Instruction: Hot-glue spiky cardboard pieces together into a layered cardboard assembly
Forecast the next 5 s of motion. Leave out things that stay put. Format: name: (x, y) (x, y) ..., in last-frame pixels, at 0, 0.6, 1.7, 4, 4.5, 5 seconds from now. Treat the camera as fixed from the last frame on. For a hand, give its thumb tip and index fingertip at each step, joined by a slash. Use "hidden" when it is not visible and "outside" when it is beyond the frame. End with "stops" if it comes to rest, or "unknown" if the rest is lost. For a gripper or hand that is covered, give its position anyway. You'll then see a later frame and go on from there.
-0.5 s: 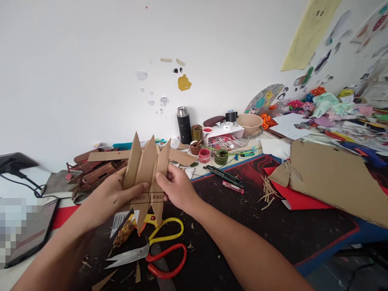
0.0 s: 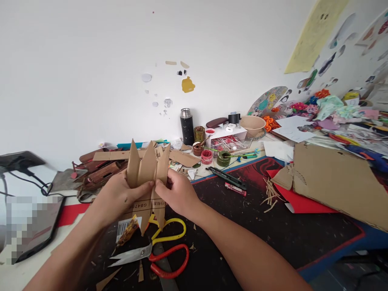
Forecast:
spiky cardboard piece: (149, 179) (150, 178) (143, 174) (148, 184) (149, 184) (138, 171)
left hand: (157, 182)/(152, 178) (156, 180)/(151, 179) (149, 170)/(147, 165) unknown
right hand: (154, 183)/(162, 187) (155, 184)/(159, 185) (154, 183)/(156, 189) (151, 189)/(163, 195) (152, 191)/(164, 197) (149, 188)/(161, 196)

